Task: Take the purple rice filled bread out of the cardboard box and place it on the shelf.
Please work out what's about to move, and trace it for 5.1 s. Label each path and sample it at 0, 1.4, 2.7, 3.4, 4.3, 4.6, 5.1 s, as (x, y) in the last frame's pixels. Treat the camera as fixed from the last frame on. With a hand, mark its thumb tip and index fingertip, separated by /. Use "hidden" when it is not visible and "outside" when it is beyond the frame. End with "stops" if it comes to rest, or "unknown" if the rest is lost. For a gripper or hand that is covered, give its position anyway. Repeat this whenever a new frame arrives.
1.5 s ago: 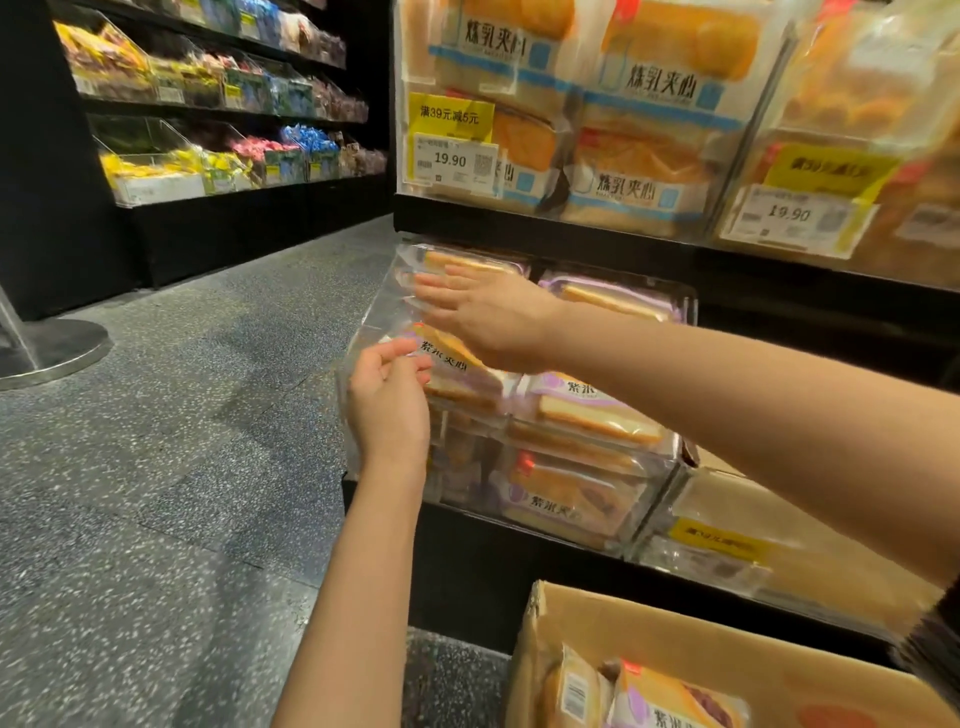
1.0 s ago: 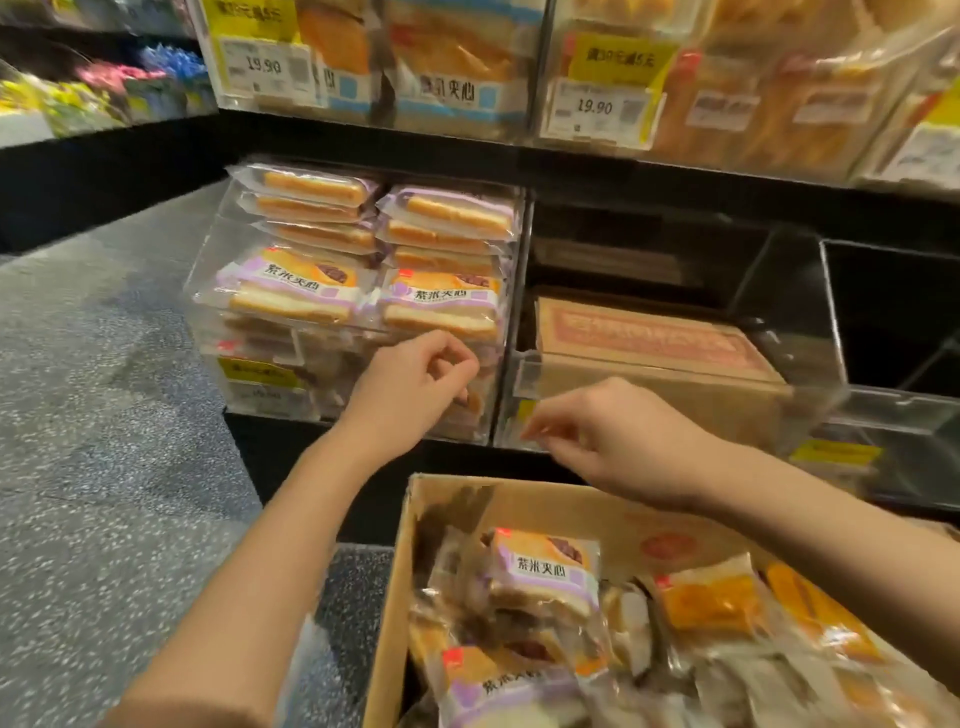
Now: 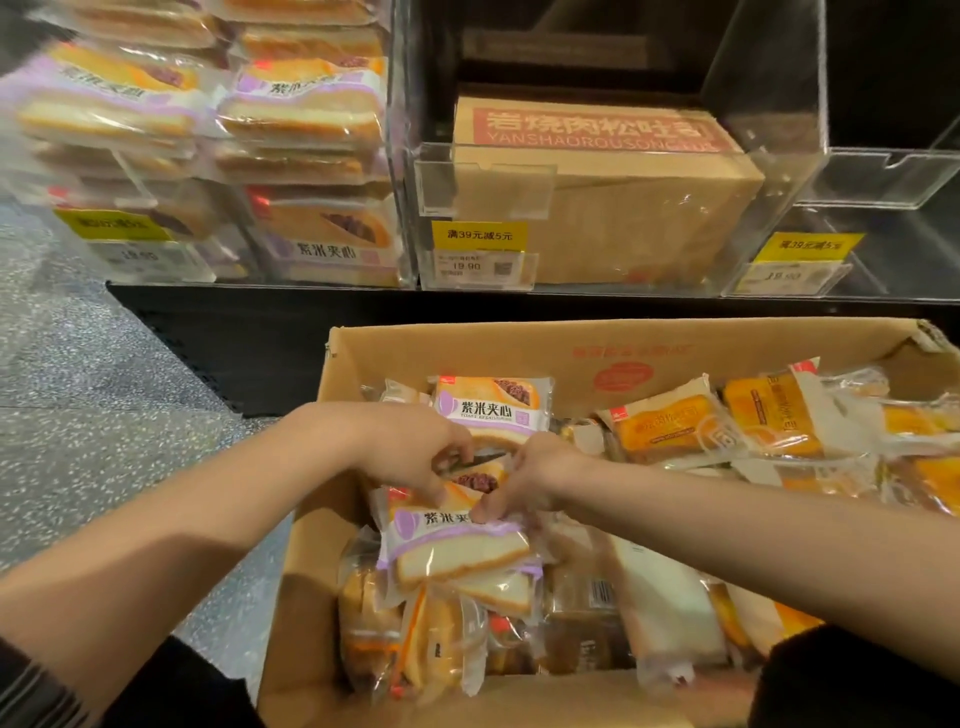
purple rice bread pack: (492, 411) (459, 389) (284, 53) stops
purple rice bread pack: (451, 530) (334, 245) (6, 79) (90, 63) (103, 54) stops
left hand: (453, 500)/(477, 456) (283, 236)/(279, 220) outside outside (301, 236)/(323, 239) (481, 377)/(484, 365) (509, 475)/(513, 441)
right hand: (458, 514)/(498, 491) (492, 389)/(470, 363) (92, 146)/outside outside (327, 230)/(281, 185) (514, 386)/(498, 378) (493, 527)/(542, 534)

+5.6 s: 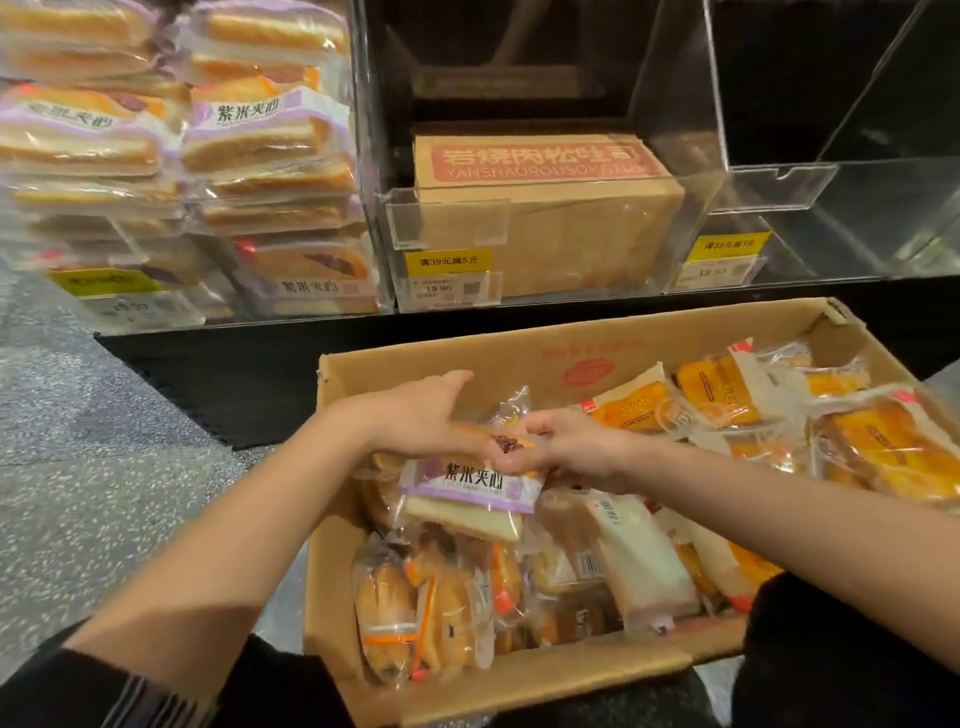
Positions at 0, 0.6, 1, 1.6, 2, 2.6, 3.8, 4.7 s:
purple rice bread pack: (471, 483) (482, 449) (473, 437) (443, 353) (347, 249) outside (7, 196) (32, 85)
purple rice bread pack: (636, 558) (636, 558) (651, 559) (562, 358) (510, 268) (219, 52) (269, 75) (269, 75)
left hand: (505, 453)/(472, 367) (468, 445)/(454, 348) (466, 430)/(440, 339) (449, 329)/(439, 324) (312, 209)/(314, 207) outside outside outside
right hand: (498, 469)/(514, 456) (514, 471)/(555, 415) (595, 548)/(583, 465) (579, 364)/(551, 346) (516, 246)/(525, 203) (258, 89)/(251, 75) (145, 262)/outside outside

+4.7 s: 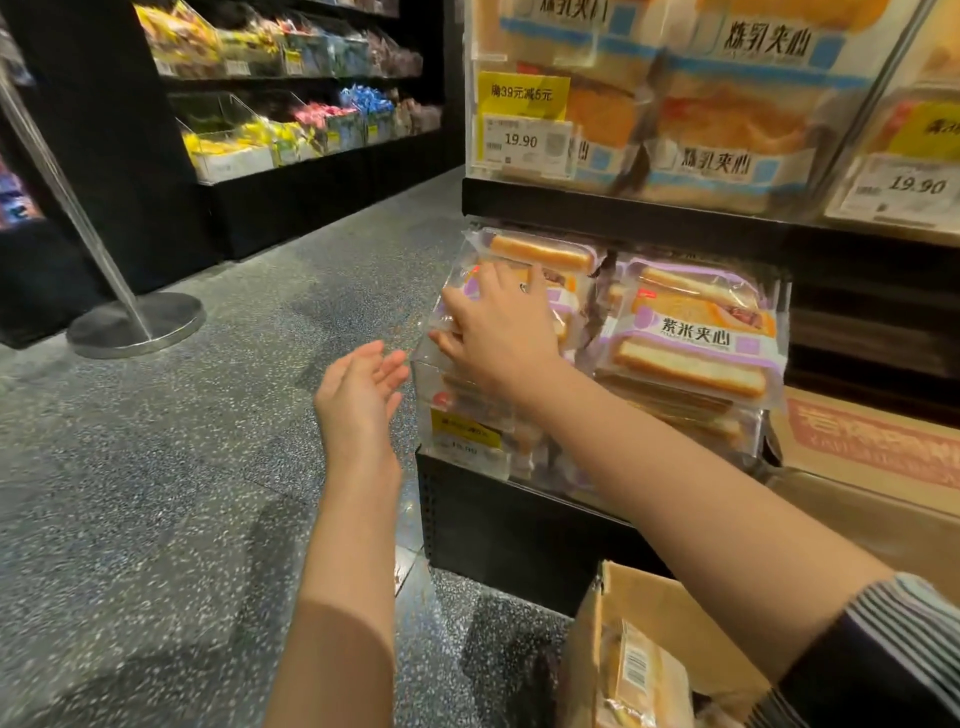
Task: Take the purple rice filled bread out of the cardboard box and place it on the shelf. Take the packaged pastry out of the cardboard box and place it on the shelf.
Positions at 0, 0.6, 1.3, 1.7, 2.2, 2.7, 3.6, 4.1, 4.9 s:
purple rice bread pack: (510, 300) (502, 300) (528, 308) stops
orange pastry packet: outside outside outside outside outside outside outside outside (920, 384)
left hand: (378, 350)/(386, 338) (484, 402)/(509, 398) outside outside outside outside outside outside (898, 350)/(870, 331)
right hand: (432, 324)/(456, 291) (496, 342)/(496, 275) outside/(851, 703) outside outside outside outside outside outside

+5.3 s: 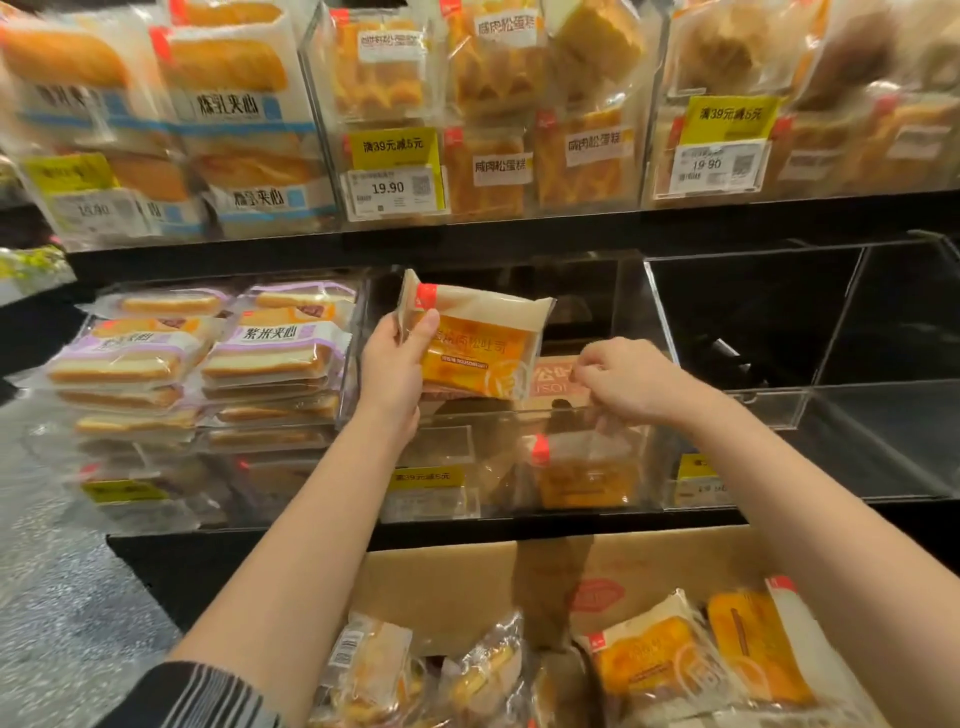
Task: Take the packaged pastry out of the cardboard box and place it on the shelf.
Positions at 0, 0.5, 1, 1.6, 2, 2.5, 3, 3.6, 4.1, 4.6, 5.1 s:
orange pastry packet: (475, 342) (451, 392) (458, 478) stops
orange pastry packet: outside outside outside outside outside outside outside (765, 663) (725, 574) (523, 360) (494, 380)
orange pastry packet: outside outside outside outside outside outside outside outside outside (647, 468) (588, 354)
left hand: (429, 307)/(426, 302) (403, 332)/(393, 265) (439, 378)/(446, 377) (531, 316)/(548, 346) (735, 539)/(719, 533) outside (762, 507)/(826, 584) (712, 551)/(694, 523) (658, 442)/(653, 460) (448, 300)/(438, 289) (484, 346)/(479, 333)
right hand: (574, 372)/(560, 373) (495, 376)/(497, 351) (459, 381)/(459, 403) (548, 372)/(527, 367) (802, 570)/(806, 581) outside (889, 600)/(865, 569) outside/(801, 693) outside/(796, 693) (691, 414)/(670, 372) (618, 332)/(640, 308)

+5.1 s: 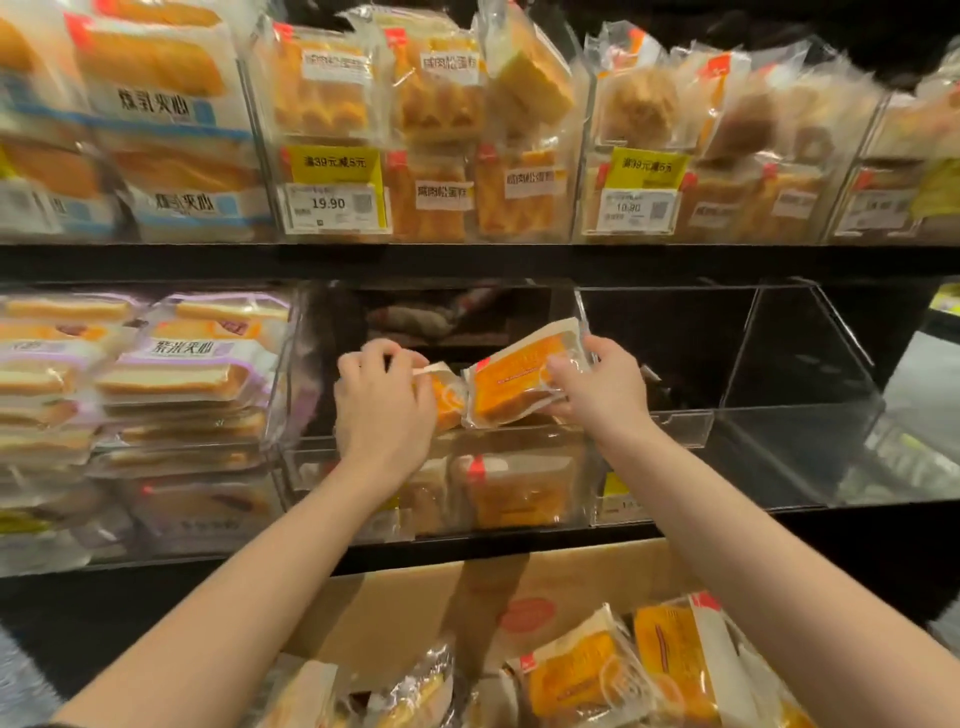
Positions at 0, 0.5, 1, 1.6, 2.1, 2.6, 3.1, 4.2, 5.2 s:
orange pastry packet: (430, 399) (391, 385) (395, 378) (408, 364) (407, 380) stops
orange pastry packet: (522, 375) (501, 397) (500, 370) (488, 366) (507, 371) stops
orange pastry packet: (687, 657) (687, 657) (687, 657) (687, 657) (687, 657) (687, 657) (677, 661) (609, 655) (359, 312)
orange pastry packet: outside outside outside outside outside outside outside outside (526, 363)
left hand: (421, 366)/(417, 353) (434, 386)/(399, 376) (447, 391)/(400, 371) (476, 403)/(430, 368) (506, 493)/(520, 459) (574, 628)/(590, 601) (594, 665)/(603, 619) (615, 659)/(597, 610) (351, 329)/(335, 324)
right hand: (549, 355)/(569, 334) (463, 427)/(486, 385) (464, 359)/(483, 351) (501, 334)/(502, 352) (580, 448)/(559, 424) (710, 626)/(714, 593) (675, 644)/(706, 584) outside/(742, 691) (544, 340)/(555, 320)

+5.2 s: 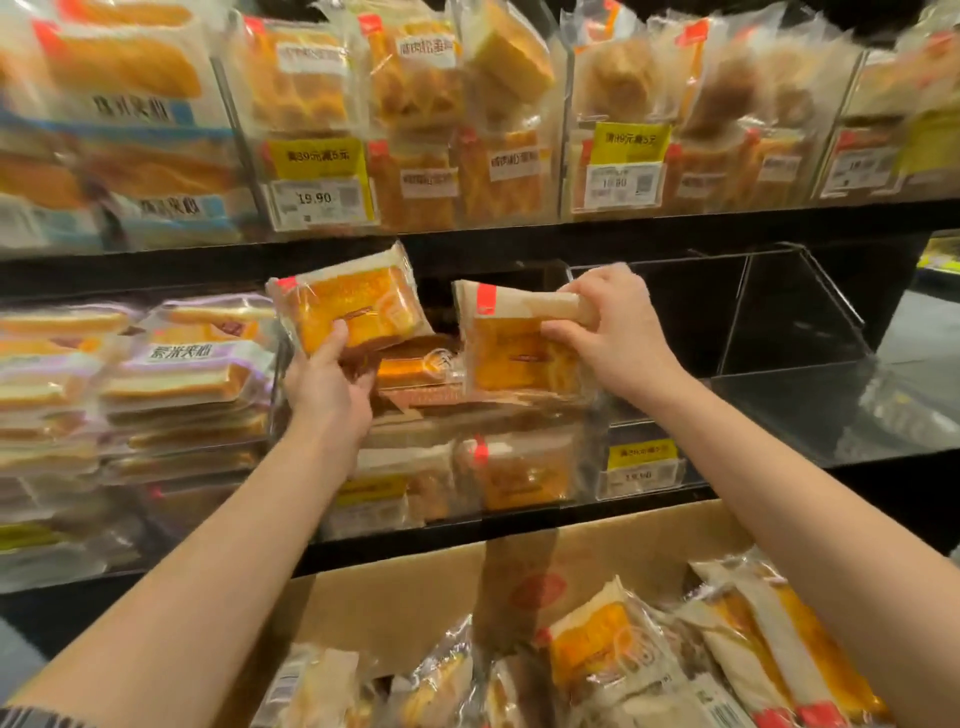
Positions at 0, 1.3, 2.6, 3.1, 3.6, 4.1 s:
orange pastry packet: (353, 305) (395, 340) stops
orange pastry packet: (522, 344) (473, 338) (491, 337) (494, 326) stops
left hand: (347, 321)/(330, 318) (398, 354)/(329, 319) (468, 343)/(416, 317) (569, 360)/(581, 359) (532, 623)/(518, 620) (582, 640)/(546, 655)
right hand: (538, 320)/(547, 300) (480, 362)/(464, 336) (504, 320)/(484, 302) (620, 383)/(597, 400) (668, 592)/(659, 585) (613, 616)/(629, 612)

